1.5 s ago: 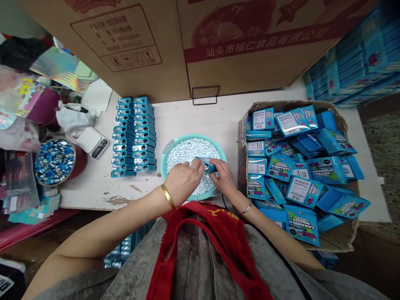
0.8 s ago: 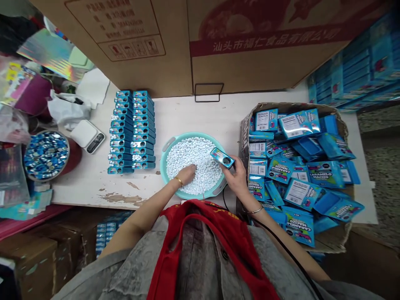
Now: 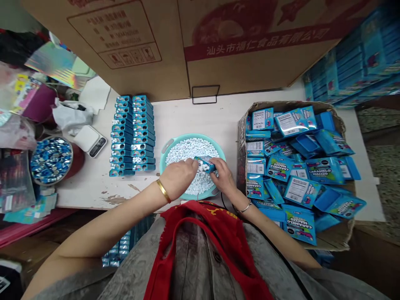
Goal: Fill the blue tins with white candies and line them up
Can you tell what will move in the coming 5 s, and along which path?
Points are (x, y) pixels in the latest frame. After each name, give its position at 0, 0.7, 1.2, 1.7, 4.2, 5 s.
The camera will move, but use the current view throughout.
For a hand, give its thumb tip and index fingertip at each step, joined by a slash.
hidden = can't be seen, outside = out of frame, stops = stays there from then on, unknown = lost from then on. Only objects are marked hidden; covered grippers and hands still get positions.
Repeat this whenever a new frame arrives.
metal candy scoop: (200, 166) (194, 167) (195, 172) (202, 168) (214, 195) (196, 170)
blue candy tin: (206, 164) (220, 160) (216, 161) (205, 166) (144, 174) (144, 174)
blue candy tin: hidden hidden hidden hidden (211, 193) (225, 170)
left hand: (190, 170)/(193, 168) (191, 172)/(194, 171) (187, 176)/(190, 172) (191, 172)/(194, 170) (201, 200)/(203, 197) (196, 175)/(197, 173)
right hand: (213, 172)/(208, 162) (222, 167)/(222, 159) (220, 168)/(218, 159) (212, 173)/(207, 164) (201, 204)/(208, 182) (228, 172)/(227, 165)

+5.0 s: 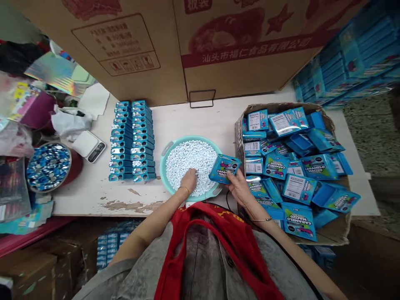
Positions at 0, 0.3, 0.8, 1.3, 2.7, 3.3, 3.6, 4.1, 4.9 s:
metal candy scoop: (196, 172) (200, 168) (199, 168) (198, 170) (196, 166) (205, 167) (179, 165) (199, 172) (204, 166)
blue candy tin: (224, 169) (241, 163) (241, 165) (214, 170) (225, 162) (210, 167) (215, 164) (223, 159) (211, 169)
left hand: (195, 177)/(197, 175) (199, 174)/(202, 169) (196, 174)/(196, 169) (189, 176)/(191, 171) (188, 172)/(191, 167) (196, 170)/(197, 171) (173, 167)/(177, 168) (197, 177)/(201, 173) (194, 170)/(196, 169)
right hand: (227, 171)/(226, 164) (239, 167)/(242, 163) (239, 170)/(244, 163) (216, 176)/(216, 168) (227, 169)/(230, 162) (215, 173)/(212, 165) (220, 171)/(220, 163) (224, 167)/(230, 161) (214, 174)/(212, 165)

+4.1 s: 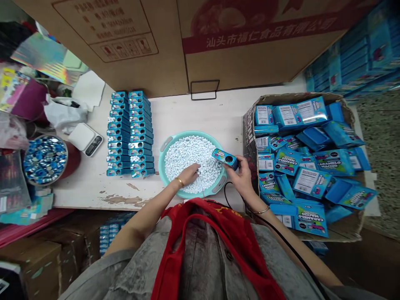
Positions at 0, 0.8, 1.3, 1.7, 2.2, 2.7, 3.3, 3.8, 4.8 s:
metal candy scoop: (199, 169) (205, 167) (190, 168) (195, 167) (201, 166) (198, 173) (113, 185) (123, 175) (198, 169)
blue candy tin: (225, 158) (211, 167) (216, 165) (220, 160) (208, 167) (200, 180) (110, 195) (118, 179) (118, 179)
blue candy tin: hidden hidden hidden hidden hidden hidden hidden (351, 189) (239, 189)
left hand: (196, 174)/(201, 170) (194, 170)/(196, 168) (186, 172)/(190, 171) (187, 174)/(189, 169) (188, 173)/(192, 171) (191, 193)/(191, 172) (107, 199)/(107, 193) (133, 185)/(136, 178) (200, 171)/(200, 170)
right hand: (225, 166)/(231, 160) (215, 172)/(212, 164) (221, 173)/(222, 164) (221, 168)/(226, 161) (212, 173)/(210, 165) (202, 183)/(201, 172) (202, 188)/(202, 180) (320, 179)/(338, 178) (242, 182)/(237, 176)

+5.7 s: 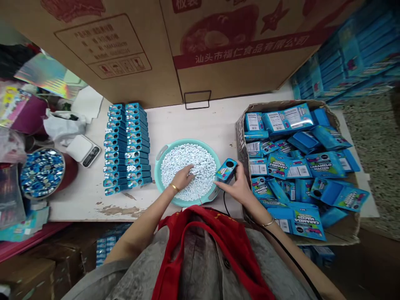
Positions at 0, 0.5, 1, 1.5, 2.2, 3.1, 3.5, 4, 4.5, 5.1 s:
metal candy scoop: (193, 171) (189, 174) (186, 164) (195, 171) (192, 174) (194, 178) (192, 176) (194, 170) stops
blue candy tin: (226, 171) (202, 175) (206, 175) (215, 170) (201, 172) (214, 162) (206, 166) (203, 170) (213, 162) (205, 166)
left hand: (191, 175)/(194, 167) (184, 179)/(185, 175) (177, 170)/(179, 167) (194, 176)/(198, 171) (182, 179)/(187, 176) (191, 184)/(196, 179) (183, 182)/(186, 177) (184, 173)/(187, 172) (188, 177)/(193, 173) (184, 180)/(187, 175)
right hand: (216, 183)/(229, 162) (200, 182)/(203, 164) (198, 184)/(208, 165) (215, 176)/(220, 167) (208, 179)/(202, 169) (214, 169)/(217, 162) (211, 173)/(209, 164) (208, 176)/(204, 168) (215, 170)/(217, 162) (211, 174)/(208, 165)

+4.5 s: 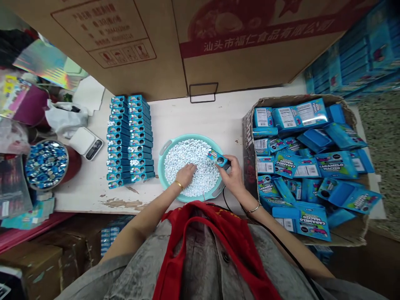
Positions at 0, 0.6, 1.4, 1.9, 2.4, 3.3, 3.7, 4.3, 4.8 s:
metal candy scoop: (195, 167) (198, 169) (198, 162) (180, 114) (157, 83) (192, 167) (197, 169) (200, 167) (181, 168)
blue candy tin: (218, 158) (210, 163) (202, 168) (185, 117) (160, 89) (159, 103) stops
blue candy tin: hidden hidden hidden (295, 105) (284, 114) (228, 165) (228, 162) (205, 167) (213, 162)
left hand: (191, 172)/(196, 169) (188, 176)/(191, 171) (191, 174)/(192, 163) (175, 123)/(175, 117) (161, 84)/(159, 89) (189, 172)/(195, 169) (191, 175)/(195, 167) (189, 173)/(196, 168) (173, 172)/(178, 171)
right hand: (220, 166)/(222, 158) (216, 171)/(213, 161) (207, 174)/(203, 162) (279, 102)/(297, 97) (270, 119)/(293, 104) (228, 163)/(233, 159) (225, 164)/(230, 158) (209, 174)/(203, 163) (213, 168)/(214, 159)

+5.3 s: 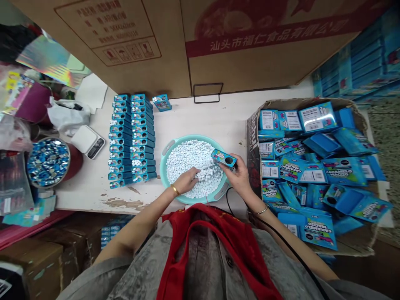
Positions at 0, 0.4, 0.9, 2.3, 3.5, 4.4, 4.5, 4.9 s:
metal candy scoop: (201, 170) (200, 170) (184, 161) (202, 169) (200, 175) (206, 163) (205, 162) (176, 113)
blue candy tin: (224, 159) (207, 168) (216, 164) (207, 167) (219, 160) (207, 167) (206, 159) (181, 114)
left hand: (197, 180)/(201, 173) (189, 177)/(195, 174) (175, 167)/(178, 165) (189, 175)/(196, 170) (192, 180)/(195, 175) (197, 169)/(203, 157) (197, 164)/(202, 157) (173, 119)/(172, 114)
right hand: (222, 165)/(226, 157) (216, 175)/(208, 163) (221, 171)/(217, 161) (216, 174)/(209, 164) (222, 167)/(222, 158) (207, 172)/(202, 160) (206, 168)/(205, 155) (289, 127)/(288, 112)

